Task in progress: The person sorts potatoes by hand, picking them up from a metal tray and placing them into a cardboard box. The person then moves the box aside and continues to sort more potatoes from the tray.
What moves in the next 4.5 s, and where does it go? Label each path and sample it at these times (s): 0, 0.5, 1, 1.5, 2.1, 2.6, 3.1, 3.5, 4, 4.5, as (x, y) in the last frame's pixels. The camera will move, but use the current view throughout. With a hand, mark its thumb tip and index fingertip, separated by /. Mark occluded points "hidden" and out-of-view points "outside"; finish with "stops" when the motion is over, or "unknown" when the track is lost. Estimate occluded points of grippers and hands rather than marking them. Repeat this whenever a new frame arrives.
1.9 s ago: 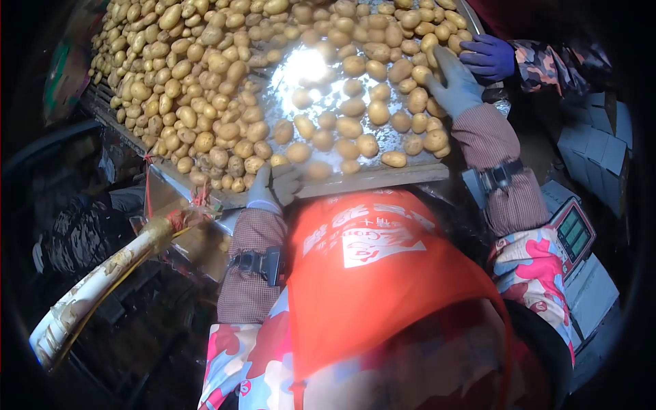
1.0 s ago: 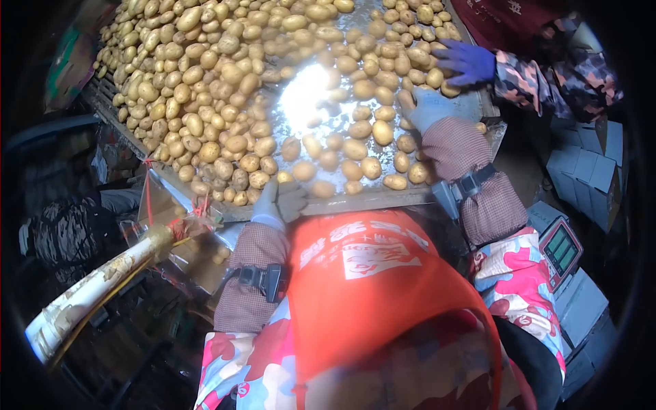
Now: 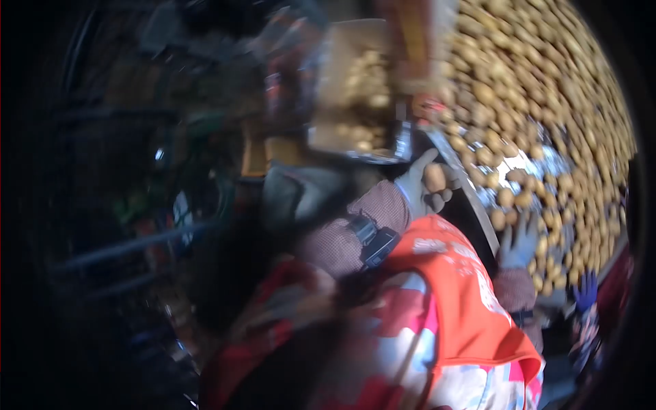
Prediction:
pair of yellow potatoes: hidden hidden hidden hidden (496, 217) (500, 220) (513, 219) (496, 201) (457, 180) (392, 173)
dark brown potato: (515, 176) (515, 176) (515, 176) (515, 176) (515, 176) (515, 176) (515, 176) (515, 176) (526, 201) (448, 186)
left hand: (433, 148)/(448, 174) (301, 117)/(317, 121) (512, 200)/(506, 220) (515, 200)/(510, 221) (523, 213)/(517, 210) (512, 212)/(515, 216) (525, 197)/(533, 215) (510, 176)/(519, 198) (463, 151)/(480, 170) (282, 183)/(280, 177)
right hand: (508, 228)/(523, 209) (516, 228)/(529, 208) (541, 305)/(549, 304) (567, 241)/(570, 231) (565, 223)/(568, 215) (588, 270)/(590, 271) (551, 277)/(561, 265) (558, 218)/(562, 213) (538, 182)/(518, 179) (403, 166)/(401, 165)

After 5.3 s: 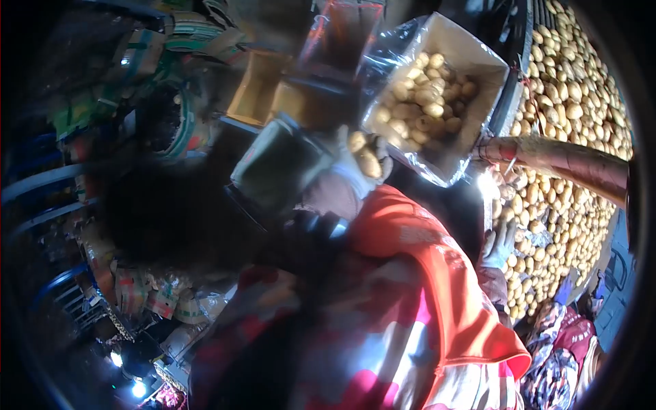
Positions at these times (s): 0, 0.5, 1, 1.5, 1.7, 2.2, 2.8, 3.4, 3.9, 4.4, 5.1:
oval yellow potato: hidden hidden (488, 260) (488, 260) (488, 260) (488, 260) (472, 255) (303, 131) hidden hidden hidden
left hand: (338, 126)/(361, 134) (337, 95)/(351, 102) (510, 245)/(499, 252) (512, 237)/(496, 246) (512, 234)/(494, 244) (514, 236)/(498, 247) (485, 272)/(498, 269) (380, 108)/(386, 104) (497, 229)/(490, 237) (512, 236)/(497, 245) (511, 236)/(497, 246)
right hand: (497, 215)/(505, 203) (491, 233)/(506, 221) (501, 297)/(513, 294) (510, 317)/(517, 322) (502, 313)/(513, 315) (516, 307)/(522, 310) (527, 291)/(536, 287) (491, 264)/(499, 255) (508, 312)/(509, 311) (520, 303)/(527, 303) (528, 305)/(536, 301)

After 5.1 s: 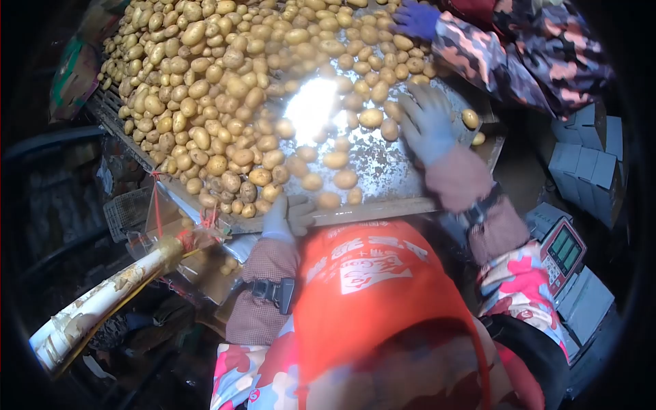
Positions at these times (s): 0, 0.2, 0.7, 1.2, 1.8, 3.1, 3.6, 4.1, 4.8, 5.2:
handful of small potatoes: hidden hidden hidden hidden hidden hidden (331, 198) (306, 199) (315, 192) (287, 197)
left hand: (281, 192)/(304, 198) (280, 192)/(303, 199) (280, 192)/(304, 198) (281, 191)/(304, 199) (281, 192)/(304, 199) (282, 191)/(304, 197) (340, 187)/(343, 176) (292, 181)/(319, 172) (303, 175)/(320, 165) (270, 176)/(288, 162)
right hand: (399, 119)/(396, 101) (361, 69)/(363, 50) (417, 143)/(419, 120) (355, 139)/(350, 119) (432, 130)/(430, 105) (381, 133)/(373, 126) (348, 159)/(338, 142) (339, 153)/(339, 140) (353, 77)/(352, 66) (312, 156)/(300, 140)

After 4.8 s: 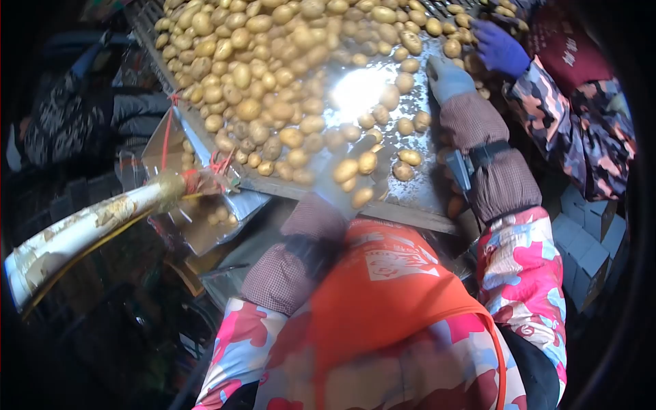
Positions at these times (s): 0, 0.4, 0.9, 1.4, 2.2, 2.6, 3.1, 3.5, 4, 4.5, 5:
handful of small potatoes: (355, 175) (326, 171) (258, 232) hidden hidden hidden hidden hidden hidden hidden hidden
few small potatoes: hidden hidden hidden hidden hidden hidden hidden (375, 191) (281, 225) hidden hidden
left hand: (349, 154)/(368, 150) (317, 143)/(340, 136) (252, 192)/(263, 186) (191, 272)/(200, 262) (313, 154)/(332, 162) (313, 153)/(333, 162) (315, 153)/(333, 164) (390, 192)/(397, 179) (290, 225)/(288, 220) (216, 257)/(219, 249) (266, 202)/(275, 195)
right hand: (424, 78)/(425, 67) (372, 140)/(362, 118) (376, 154)/(363, 135) (393, 178)/(393, 150) (466, 126)/(471, 103) (467, 177)/(472, 163) (449, 128)/(446, 112) (424, 137)/(421, 123) (402, 144)/(397, 134) (325, 127)/(315, 115) (290, 138)/(282, 122)

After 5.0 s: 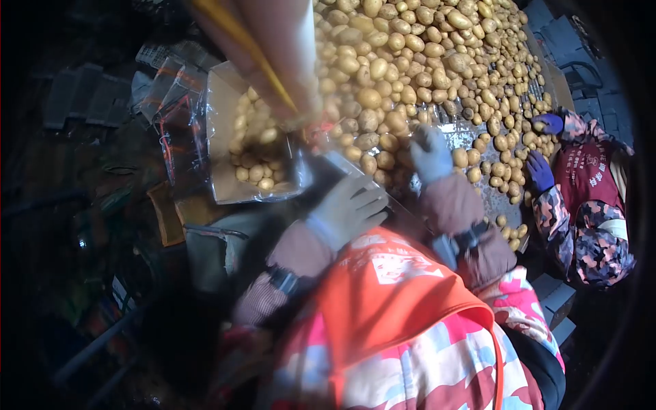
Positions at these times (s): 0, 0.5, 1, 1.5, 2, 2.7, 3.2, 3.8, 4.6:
handful of yellow potatoes: hidden hidden hidden hidden hidden hidden (408, 205) (387, 180) (388, 181)
left hand: (356, 184)/(369, 182) (196, 165)/(205, 161) (338, 184)/(350, 188) (415, 170)/(413, 185) (409, 166)/(405, 182) (394, 165)/(391, 180) (419, 191)/(423, 197) (401, 170)/(402, 167) (402, 170)/(402, 165)
right hand: (406, 145)/(405, 129) (384, 210)/(383, 204) (399, 191)/(408, 165) (496, 229)/(507, 224) (482, 195)/(494, 183) (509, 180)/(512, 172) (445, 230)/(451, 210) (503, 249)/(511, 239) (448, 237)/(445, 234)

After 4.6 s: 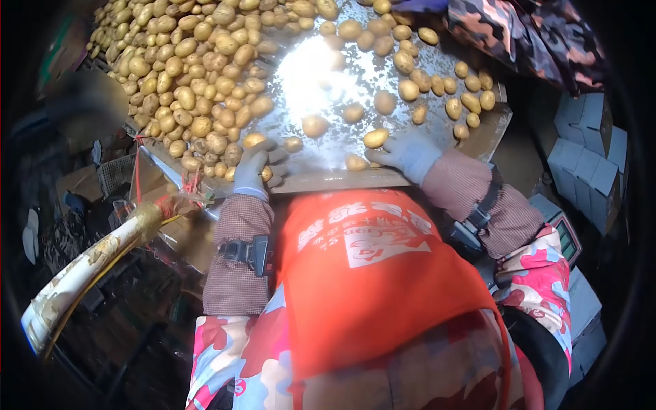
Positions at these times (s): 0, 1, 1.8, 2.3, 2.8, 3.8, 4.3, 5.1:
handful of yellow potatoes: (265, 173) (276, 181) (217, 293) hidden hidden hidden hidden hidden
left hand: (265, 154)/(271, 143) (255, 157)/(282, 144) (204, 297)/(209, 286) (154, 307)/(152, 292) (200, 219)/(221, 213) (245, 153)/(269, 157) stops
right hand: (387, 158)/(382, 157) (314, 114)/(306, 99) (286, 170)/(277, 163) (274, 182)/(265, 171) (307, 148)/(302, 128) (375, 84)/(372, 64) (404, 45)/(398, 30) (357, 30)/(350, 19)

